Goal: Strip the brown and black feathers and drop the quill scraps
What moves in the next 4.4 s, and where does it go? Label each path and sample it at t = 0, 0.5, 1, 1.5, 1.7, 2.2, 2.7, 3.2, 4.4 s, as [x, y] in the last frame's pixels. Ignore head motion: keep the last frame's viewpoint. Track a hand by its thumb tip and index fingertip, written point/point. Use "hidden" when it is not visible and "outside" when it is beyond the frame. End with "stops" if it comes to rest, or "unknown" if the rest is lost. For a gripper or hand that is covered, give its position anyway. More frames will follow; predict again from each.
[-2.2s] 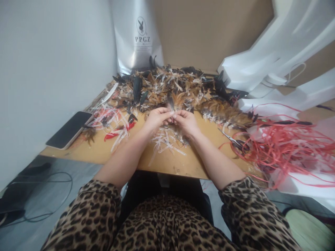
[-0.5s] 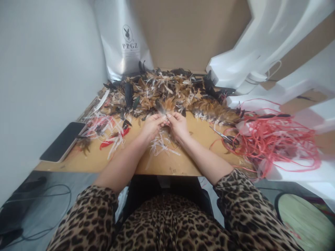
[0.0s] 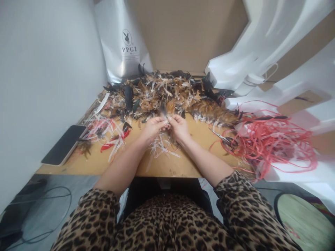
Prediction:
fanned bunch of brown and black feathers: [167, 109] [186, 110] [200, 111] hidden hidden hidden hidden hidden hidden
left hand: [169, 122]/[168, 122] [164, 119]/[163, 118] [159, 116]/[158, 115] [144, 110]/[144, 110] [145, 111]/[145, 111] [154, 113]/[153, 115] [161, 118]/[159, 116] [160, 120]/[162, 116] [159, 118]/[158, 118]

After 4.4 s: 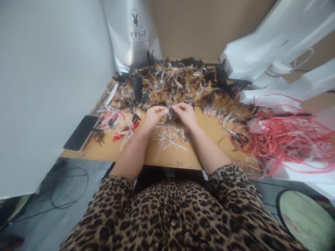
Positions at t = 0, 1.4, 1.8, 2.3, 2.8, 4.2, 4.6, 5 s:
small bunch of brown feathers with grey bases: [171, 107] [170, 105] [170, 107] [171, 107] [164, 103] [170, 106] [165, 104] [164, 103]
right hand: [173, 107]/[173, 110] [173, 106]/[173, 105] [171, 107]/[176, 112] [169, 110]/[174, 113] [172, 113]/[174, 115] [170, 109]/[171, 110] [174, 109]/[174, 109] [174, 115]/[170, 114]

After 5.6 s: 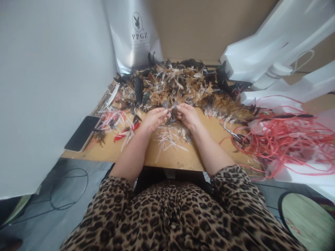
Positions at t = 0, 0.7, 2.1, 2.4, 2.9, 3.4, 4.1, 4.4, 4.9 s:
right hand: [176, 107]/[178, 109] [173, 109]/[173, 109] [173, 118]/[170, 118] [172, 119]/[170, 119] [175, 117]/[173, 116] [176, 119]/[174, 118] [169, 110]/[172, 109] [172, 108]/[174, 111] [172, 112]/[174, 113]

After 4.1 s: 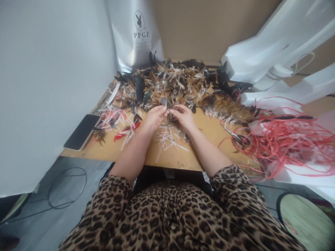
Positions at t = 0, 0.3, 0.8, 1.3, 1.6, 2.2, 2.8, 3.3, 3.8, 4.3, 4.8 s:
small bunch of brown feathers with grey bases: [165, 102] [169, 104] [172, 107] [160, 100] [160, 101] [167, 106] [167, 102] [170, 105] [172, 108] [160, 100] [160, 101]
left hand: [166, 108]/[165, 108] [170, 111]/[169, 110] [173, 114]/[173, 114] [163, 105]/[161, 106] [164, 106]/[162, 107] [169, 113]/[168, 113] [169, 108]/[166, 109] [171, 112]/[170, 112] [172, 115]/[171, 115] [164, 105]/[163, 108] [164, 106]/[162, 107]
right hand: [170, 110]/[173, 109] [173, 107]/[175, 110] [173, 111]/[175, 113] [173, 114]/[173, 115] [172, 118]/[172, 118] [177, 111]/[174, 110] [177, 105]/[177, 108] [172, 109]/[176, 112] [171, 111]/[174, 113] [172, 118]/[174, 120] [174, 119]/[175, 119]

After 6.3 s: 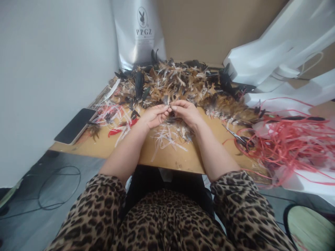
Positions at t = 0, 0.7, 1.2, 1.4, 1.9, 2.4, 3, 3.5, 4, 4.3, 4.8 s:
small bunch of brown feathers with grey bases: [167, 101] [170, 103] [171, 105] [170, 104] [170, 104] [172, 104] [165, 100] [159, 97] [165, 100] [167, 102] [169, 102]
left hand: [169, 108]/[169, 108] [172, 110]/[171, 111] [172, 112]/[171, 112] [171, 111]/[170, 111] [173, 111]/[171, 112] [174, 113]/[173, 114] [169, 106]/[168, 108] [165, 101]/[163, 104] [169, 106]/[168, 108] [171, 108]/[171, 109] [171, 109]/[171, 109]
right hand: [172, 107]/[171, 105] [173, 107]/[175, 109] [173, 107]/[175, 109] [172, 107]/[174, 107] [170, 106]/[174, 109] [169, 107]/[175, 111] [177, 103]/[178, 105] [175, 114]/[176, 116] [175, 106]/[177, 106] [173, 104]/[175, 104] [170, 105]/[172, 105]

